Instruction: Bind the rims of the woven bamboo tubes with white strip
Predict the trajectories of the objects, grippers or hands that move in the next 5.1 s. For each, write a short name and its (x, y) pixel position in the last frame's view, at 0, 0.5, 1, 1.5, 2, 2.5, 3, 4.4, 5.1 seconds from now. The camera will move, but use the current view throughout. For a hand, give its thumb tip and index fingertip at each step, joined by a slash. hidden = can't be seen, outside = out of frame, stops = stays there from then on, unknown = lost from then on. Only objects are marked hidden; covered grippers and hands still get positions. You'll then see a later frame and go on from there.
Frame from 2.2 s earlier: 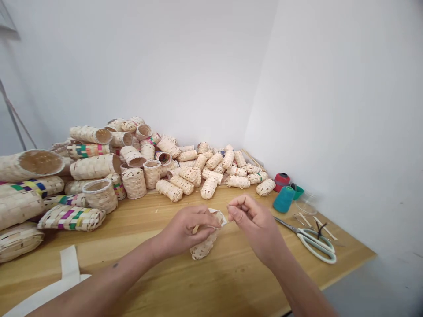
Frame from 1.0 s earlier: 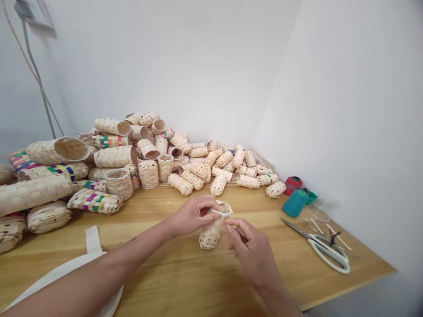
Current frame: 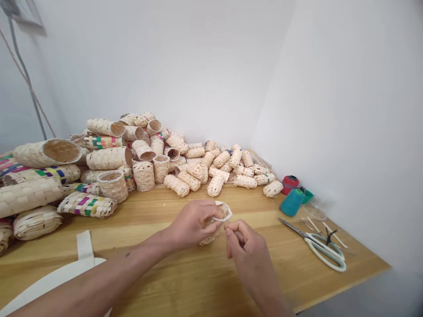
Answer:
small woven bamboo tube with white rim: (217, 225) (216, 231) (216, 228) (216, 227) (218, 214) (213, 224) (212, 225) (220, 210) (223, 222)
sewing needle with thread: (225, 225) (226, 224) (226, 225) (225, 229) (223, 240) (222, 251) (262, 262) (247, 230) (257, 235)
left hand: (220, 221)/(222, 227) (224, 220)/(225, 225) (219, 212)/(221, 218) (218, 211)/(218, 218) (219, 213)/(219, 219) (214, 206)/(212, 211) (211, 204)/(208, 210) (220, 218)/(220, 223) (226, 237)/(217, 245)
right hand: (228, 230)/(229, 244) (230, 228)/(226, 236) (229, 228)/(224, 235) (227, 232)/(222, 235) (209, 229)/(205, 233) (227, 255)/(221, 260) (270, 265)/(261, 267) (249, 232)/(245, 235) (257, 244)/(252, 246)

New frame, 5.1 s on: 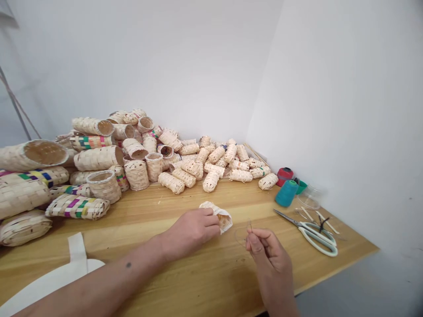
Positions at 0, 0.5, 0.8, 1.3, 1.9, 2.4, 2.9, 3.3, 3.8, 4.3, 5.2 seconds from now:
small woven bamboo tube with white rim: (217, 216) (212, 205) (215, 212) (206, 203) (207, 202) (213, 205) (212, 209) (212, 208) (201, 205) (201, 216) (171, 195)
white-handled scissors: (307, 231) (307, 231) (307, 231) (307, 231) (307, 231) (304, 229) (303, 212) (302, 192) (217, 232) (244, 228) (256, 223)
sewing needle with thread: (251, 227) (254, 222) (240, 226) (217, 249) hidden hidden hidden hidden hidden hidden hidden
left hand: (220, 231)/(211, 239) (218, 227)/(221, 231) (228, 236)/(229, 246) (206, 213)/(206, 216) (199, 207)/(193, 215) (198, 202)/(196, 210) (194, 197)/(194, 203) (195, 197)/(194, 203) (197, 188)/(196, 196) (200, 189)/(198, 198) (204, 187)/(207, 173)
right hand: (250, 236)/(246, 237) (254, 225)/(251, 228) (241, 229)/(238, 231) (232, 257)/(226, 258) (302, 226)/(297, 221) (311, 236)/(299, 224) unknown

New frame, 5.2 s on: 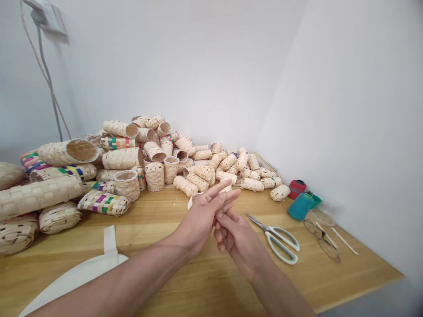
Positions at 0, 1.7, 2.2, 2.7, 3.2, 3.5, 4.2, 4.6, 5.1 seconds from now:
small woven bamboo tube with white rim: (196, 199) (202, 187) (205, 225) (207, 230) (203, 229) (205, 230) (208, 232) (209, 232) (209, 227)
left hand: (228, 193)/(229, 181) (198, 191)/(205, 188) (207, 205)/(212, 204) (215, 208)/(214, 209) (216, 202)/(216, 199) (219, 200)/(220, 197) (221, 197)/(222, 193) (224, 198)/(224, 194) (206, 181)/(214, 187)

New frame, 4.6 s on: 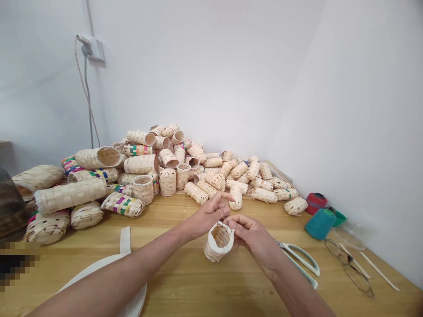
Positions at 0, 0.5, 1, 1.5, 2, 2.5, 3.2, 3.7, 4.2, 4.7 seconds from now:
small woven bamboo tube with white rim: (218, 242) (218, 237) (220, 239) (219, 236) (216, 231) (215, 234) (215, 237) (213, 236) (216, 250) (221, 235)
left hand: (233, 208)/(233, 203) (216, 189)/(224, 196) (236, 214)/(225, 213) (209, 202)/(203, 206) (128, 217)/(119, 219) (143, 211)/(142, 194) (209, 224)/(205, 241) (178, 220)/(175, 235) (221, 260)/(218, 247) (230, 252)/(226, 245)
right hand: (228, 222)/(223, 227) (226, 212)/(225, 221) (228, 212)/(226, 221) (231, 213)/(227, 217) (233, 215)/(231, 217) (234, 218)/(233, 223) (238, 218)/(236, 224) (235, 222)/(233, 228) (229, 225)/(227, 234) (236, 217)/(233, 223)

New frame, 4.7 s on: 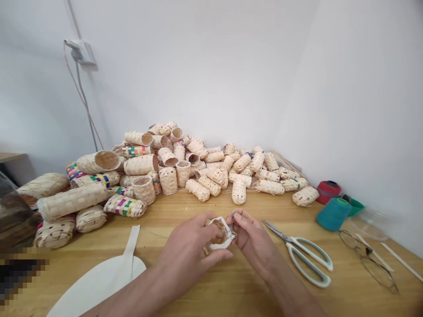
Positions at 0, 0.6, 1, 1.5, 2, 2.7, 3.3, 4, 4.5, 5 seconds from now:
left hand: (229, 252)/(226, 244) (223, 229)/(228, 240) (213, 222)/(217, 239) (203, 216)/(202, 235) (192, 218)/(188, 229) (222, 230)/(226, 238) (217, 229)/(219, 240) (213, 226)/(214, 237) (213, 233)/(216, 241) (215, 228)/(213, 238)
right hand: (234, 214)/(232, 221) (228, 225)/(228, 217) (228, 225)/(227, 216) (230, 224)/(241, 216) (232, 228)/(232, 206) (231, 225)/(228, 208) (231, 227)/(229, 212) (233, 229)/(227, 218) (234, 227)/(227, 216) (235, 230)/(230, 232)

